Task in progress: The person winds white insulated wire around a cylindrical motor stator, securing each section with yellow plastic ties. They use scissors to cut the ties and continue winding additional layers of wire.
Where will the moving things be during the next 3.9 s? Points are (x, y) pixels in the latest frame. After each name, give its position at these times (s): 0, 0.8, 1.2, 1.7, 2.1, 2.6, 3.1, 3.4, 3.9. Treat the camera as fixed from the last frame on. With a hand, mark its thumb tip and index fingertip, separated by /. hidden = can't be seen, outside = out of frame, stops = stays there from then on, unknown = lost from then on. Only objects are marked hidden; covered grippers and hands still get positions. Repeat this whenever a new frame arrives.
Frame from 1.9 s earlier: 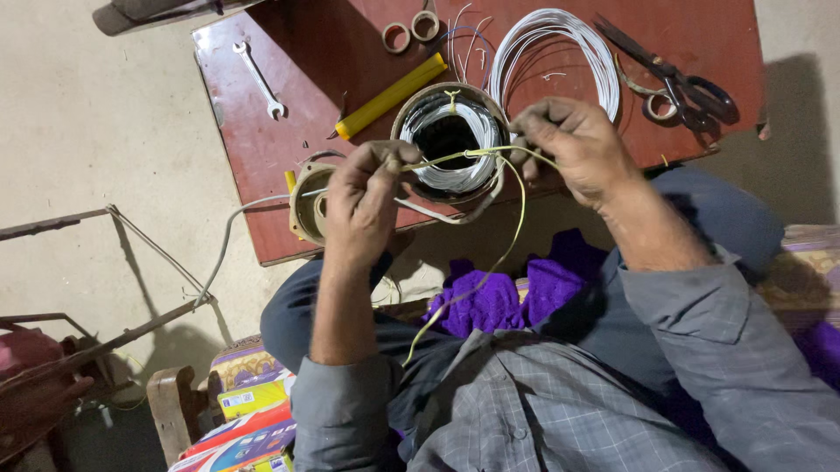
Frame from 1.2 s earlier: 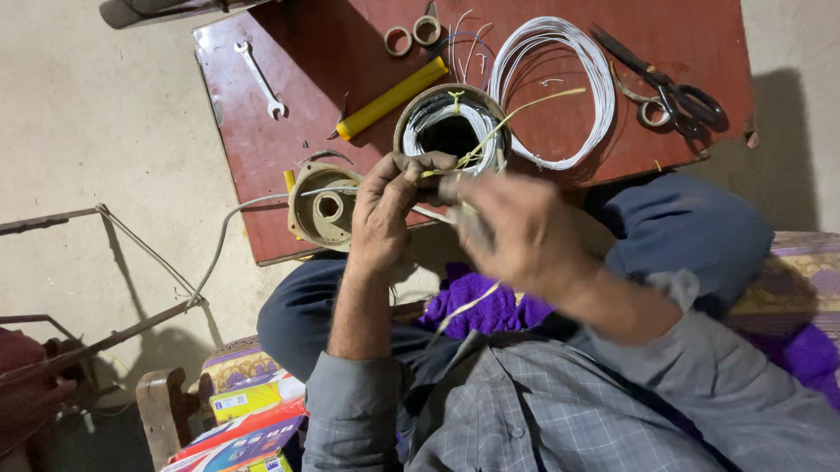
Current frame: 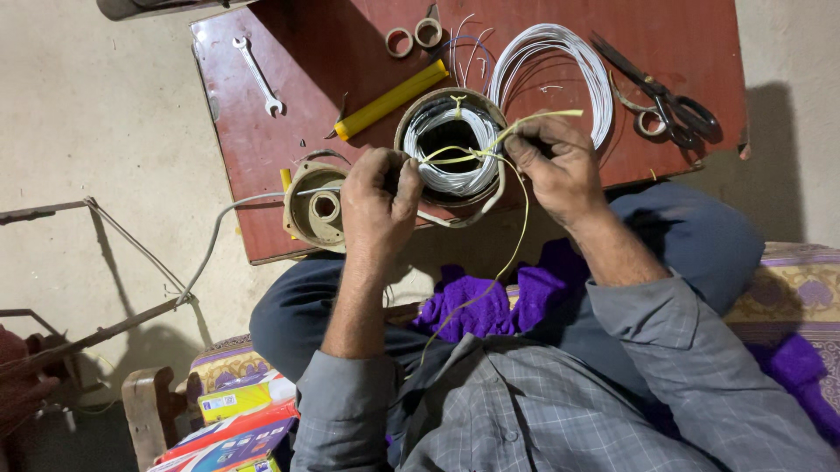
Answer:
yellow plastic tie: (526, 203) (463, 147) (462, 145) (419, 242) (426, 246) (398, 260) (399, 246) (521, 178) (534, 184)
short folded white wire: (496, 155) (506, 158) (516, 155) (525, 153) (528, 155) (537, 158) (548, 157) (593, 226) (559, 100)
left hand: (414, 162)/(404, 167) (449, 150)/(438, 149) (444, 155)/(433, 134) (441, 159)/(454, 131) (441, 171)/(441, 163) (458, 151)/(452, 151) (465, 147)/(453, 150) (466, 153)/(459, 150) (451, 144)/(453, 135)
right hand: (511, 142)/(510, 137) (539, 145)/(529, 153) (564, 138)/(551, 141) (558, 148)/(542, 149) (558, 148)/(539, 157) (551, 160)/(536, 169) (564, 100)/(551, 126) (667, 248)/(644, 233) (562, 89)/(566, 77)

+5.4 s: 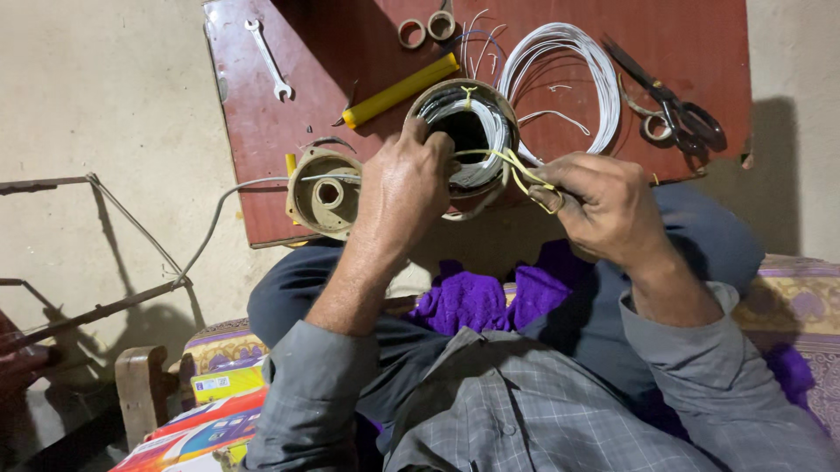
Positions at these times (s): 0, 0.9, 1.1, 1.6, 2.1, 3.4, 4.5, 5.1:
yellow plastic tie: (505, 157) (412, 238) (510, 243) (533, 208) (533, 208) (533, 208) (543, 225) (528, 201)
left hand: (437, 162)/(438, 155) (232, 300)/(235, 267) (387, 198)/(390, 197) (477, 212)/(471, 214) (473, 205)/(460, 202) (470, 196)/(452, 212) (481, 199)/(458, 211) (482, 202)/(461, 212)
right hand: (536, 189)/(538, 173) (529, 167)/(522, 164) (533, 152)/(524, 146) (518, 156)/(502, 133) (502, 178)/(501, 136) (505, 151)/(500, 116) (512, 173)/(504, 188) (522, 134)/(517, 149)

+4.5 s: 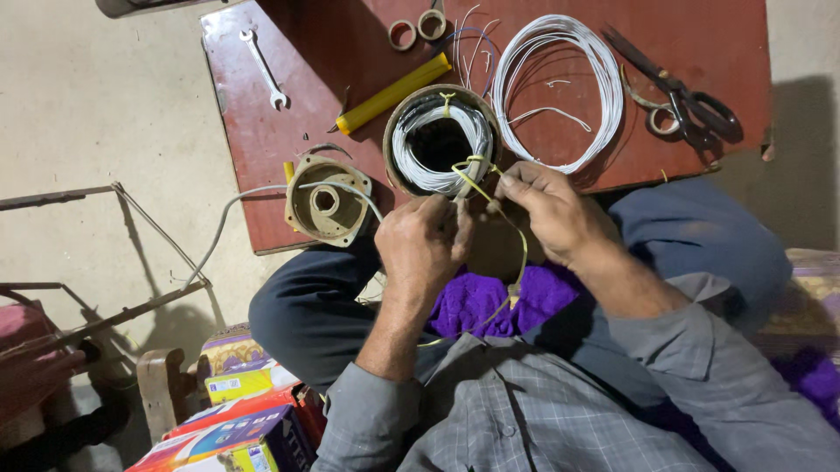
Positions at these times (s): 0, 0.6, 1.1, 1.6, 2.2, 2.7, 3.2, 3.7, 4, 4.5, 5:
yellow plastic tie: (521, 239) (484, 225) (507, 233) (379, 202) (392, 198) (328, 227) (367, 230) (439, 252) (520, 254) (494, 239) (492, 190)
left hand: (467, 208)/(444, 221) (469, 211)/(448, 221) (465, 193)/(452, 166) (443, 167)/(451, 154) (440, 165)/(453, 150) (426, 170)/(442, 164) (454, 179)/(465, 170) (512, 238)/(519, 225) (546, 275)/(567, 243) (502, 242)/(503, 198) (490, 213)/(493, 198)
right hand: (502, 178)/(494, 194) (502, 142)/(498, 157) (501, 165)/(496, 179) (528, 125)/(518, 148) (514, 158)/(502, 174) (490, 154)/(483, 168) (480, 153)/(477, 168) (469, 137)/(485, 161) (509, 137)/(498, 153) (524, 170)/(521, 174) (502, 213)/(498, 184)

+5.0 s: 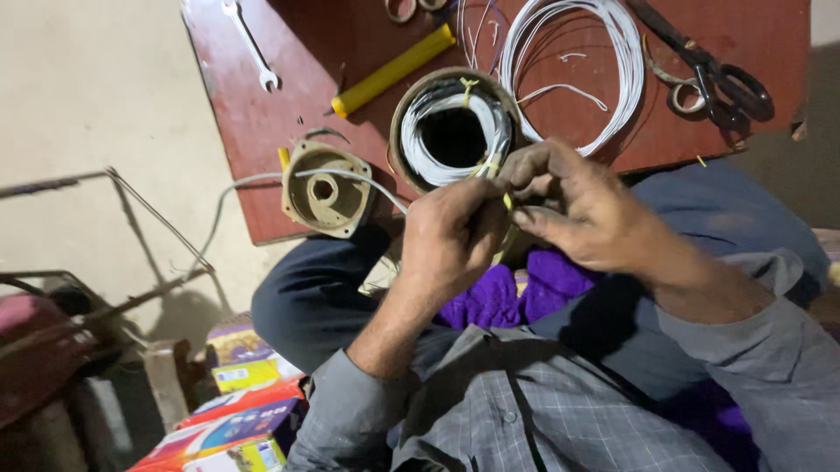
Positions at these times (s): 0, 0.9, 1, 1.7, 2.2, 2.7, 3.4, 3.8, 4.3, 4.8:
yellow plastic tie: (507, 201) (508, 230) (531, 240) (518, 236) (506, 230) (526, 238) (511, 234) (519, 244) (503, 233) (516, 237)
left hand: (500, 210)/(503, 195) (479, 213)/(477, 198) (477, 202)/(477, 184) (459, 175)/(451, 166) (466, 195)/(452, 196) (453, 187)/(457, 178) (469, 216)/(471, 204) (447, 201)/(445, 188) (461, 164)/(460, 154) (478, 165)/(475, 158)
right hand: (514, 212)/(510, 180) (493, 190)/(499, 122) (490, 189)/(501, 125) (500, 183)/(483, 146) (494, 186)/(491, 142) (489, 177)/(499, 132) (494, 182)/(511, 126) (477, 183)/(496, 147) (505, 156)/(498, 143) (494, 171)/(488, 152)

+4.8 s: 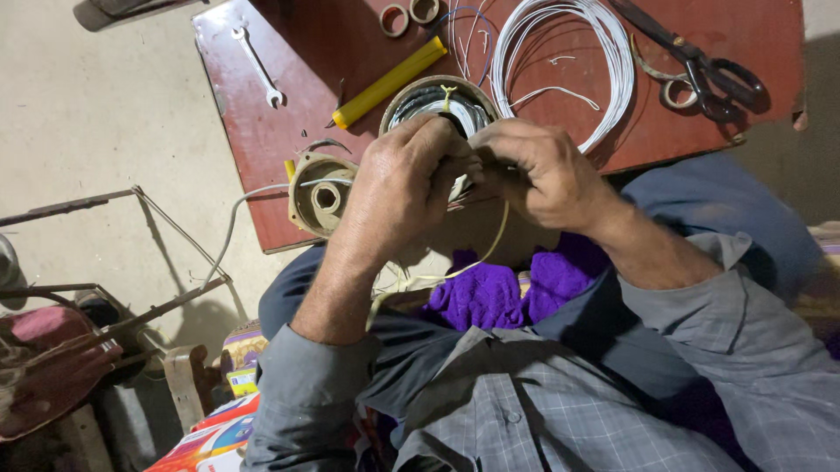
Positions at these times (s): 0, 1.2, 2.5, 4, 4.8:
yellow plastic tie: (500, 233) (474, 198) (520, 143) (481, 150) (532, 233)
left hand: (459, 166)/(456, 158) (403, 151)/(404, 124) (467, 175)/(460, 147) (456, 182)/(467, 169) (480, 171)/(500, 155)
right hand: (477, 171)/(470, 153) (473, 160)/(468, 165) (529, 152)/(524, 146) (467, 143)/(472, 152) (514, 163)/(508, 166)

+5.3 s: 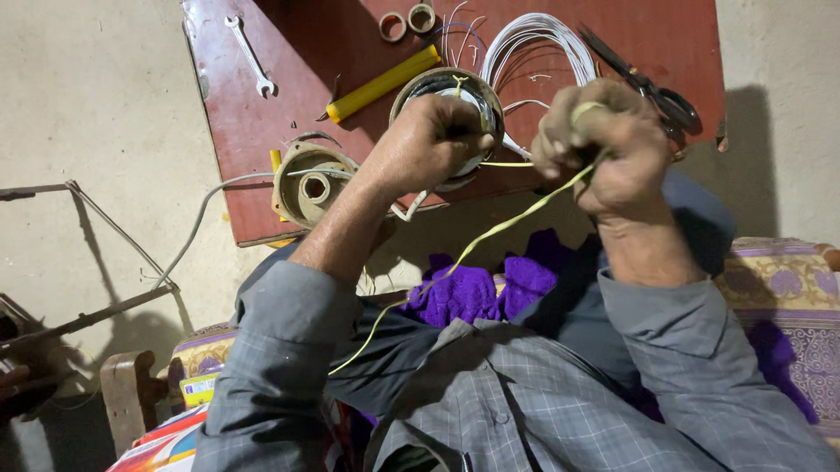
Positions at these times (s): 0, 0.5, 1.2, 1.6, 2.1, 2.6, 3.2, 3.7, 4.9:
yellow plastic tie: (538, 206) (487, 208) (453, 198) (490, 204) (517, 222) (530, 200) (531, 184) (518, 174) (512, 184)
left hand: (487, 147)/(481, 145) (491, 162)/(490, 149) (470, 148)/(480, 136) (464, 142)/(458, 131) (442, 133)/(440, 119) (479, 136)/(480, 149) (501, 131)/(497, 140) (489, 145)/(485, 143) (483, 178)/(490, 166)
right hand: (572, 116)/(567, 136) (516, 173)/(499, 139) (502, 160)/(503, 151) (506, 150)/(500, 138) (527, 186)/(536, 185) (539, 153)/(532, 174) (540, 132)/(534, 167) (543, 137)/(543, 171) (530, 152)/(521, 171)

